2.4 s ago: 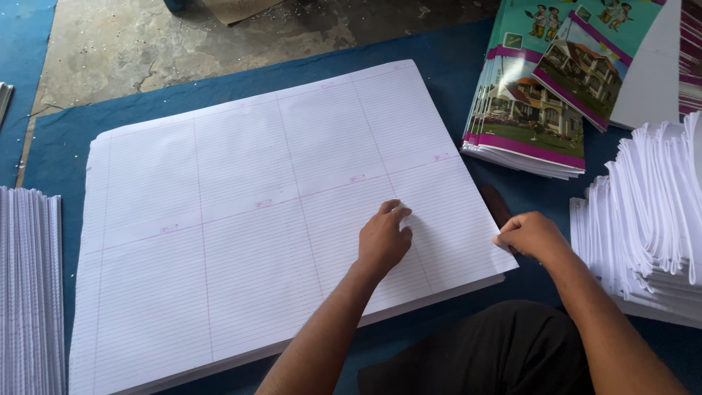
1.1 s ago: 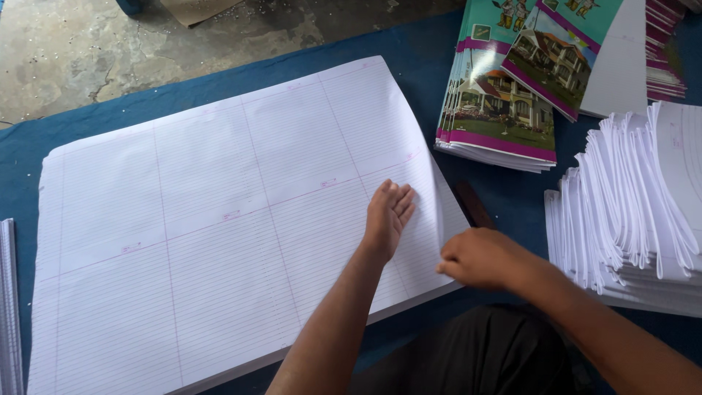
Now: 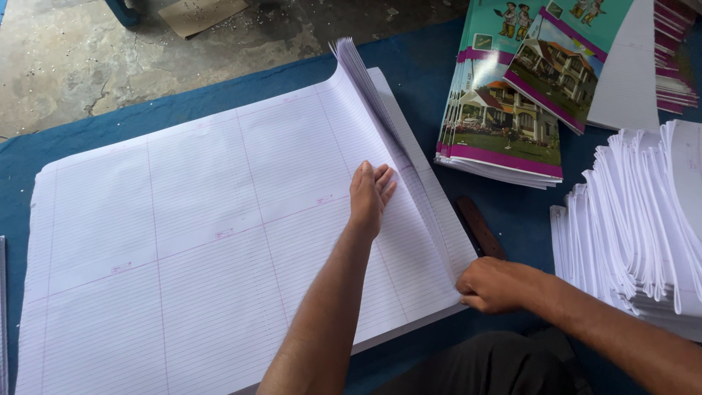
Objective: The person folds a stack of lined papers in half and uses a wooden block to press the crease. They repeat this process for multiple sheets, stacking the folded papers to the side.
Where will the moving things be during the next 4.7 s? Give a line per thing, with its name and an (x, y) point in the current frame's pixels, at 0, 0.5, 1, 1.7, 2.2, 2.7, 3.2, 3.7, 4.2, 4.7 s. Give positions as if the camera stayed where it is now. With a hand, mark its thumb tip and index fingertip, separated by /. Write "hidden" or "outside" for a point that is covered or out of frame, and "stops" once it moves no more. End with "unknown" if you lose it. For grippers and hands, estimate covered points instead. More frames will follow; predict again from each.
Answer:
left hand: (365, 165)/(367, 164) (401, 161)/(378, 160) (401, 164)/(378, 158) (403, 171)/(376, 152) (406, 167)/(400, 162) (408, 170)/(398, 162) (401, 179)/(393, 156) (405, 169)/(403, 166) (398, 173)/(399, 179) (397, 171)/(398, 176)
right hand: (465, 304)/(485, 306) (465, 302)/(485, 306) (465, 302)/(484, 305) (463, 303)/(481, 306) (462, 302)/(478, 305) (463, 302)/(479, 305) (462, 301)/(478, 304) (462, 302)/(480, 306) (460, 303)/(485, 298) (417, 183)/(428, 199)

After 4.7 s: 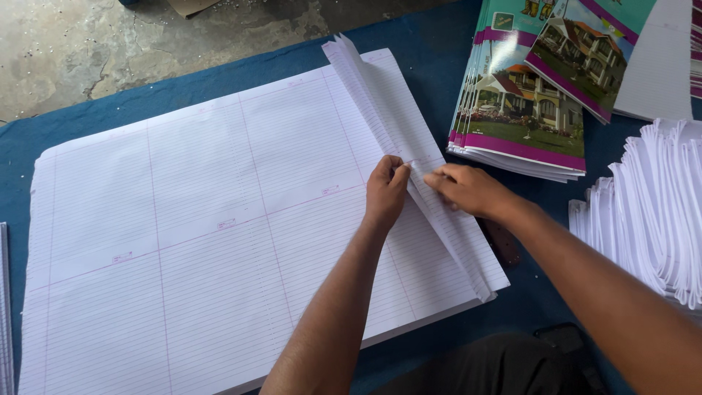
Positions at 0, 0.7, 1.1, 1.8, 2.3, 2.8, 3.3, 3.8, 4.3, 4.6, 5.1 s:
bunch of large lined paper sheets: (257, 216) (259, 218) (261, 219) (261, 217) (261, 216) (244, 231) (260, 234) (228, 239) (190, 255) (164, 264) (153, 271)
left hand: (406, 165)/(407, 170) (443, 199)/(436, 174) (468, 325)/(462, 242) (463, 325)/(456, 245) (438, 233)/(432, 228) (356, 177)/(364, 190) (286, 213)/(289, 216) (196, 252)/(195, 256) (98, 286)/(104, 282) (60, 299)/(62, 298) (34, 308)/(36, 306)
right hand: (427, 178)/(438, 195) (453, 163)/(453, 167) (449, 166)/(448, 164) (451, 170)/(453, 166) (454, 174)/(461, 184) (355, 190)/(372, 202) (303, 231)/(312, 220) (291, 247)/(307, 193) (250, 259)/(265, 201) (235, 260)/(250, 202) (222, 265)/(239, 206)

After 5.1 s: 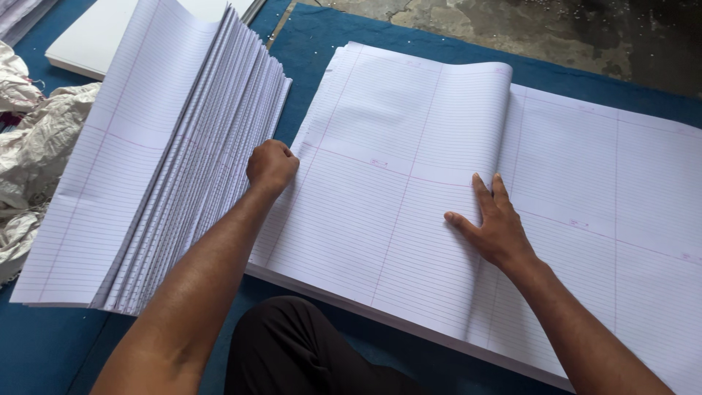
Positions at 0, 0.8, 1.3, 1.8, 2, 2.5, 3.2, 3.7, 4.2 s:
dark brown wooden block: outside outside outside outside outside outside outside outside (613, 259)
left hand: (292, 160)/(291, 160) (295, 162)/(292, 163) (292, 161)/(292, 161) (382, 177)/(374, 158) (419, 215)/(398, 164) (418, 222)/(409, 167) stops
right hand: (446, 216)/(479, 178) (464, 194)/(489, 169) (447, 205)/(480, 171) (445, 207)/(486, 171) (443, 208)/(481, 174) (520, 237)/(537, 210) outside outside (582, 258)/(581, 248)

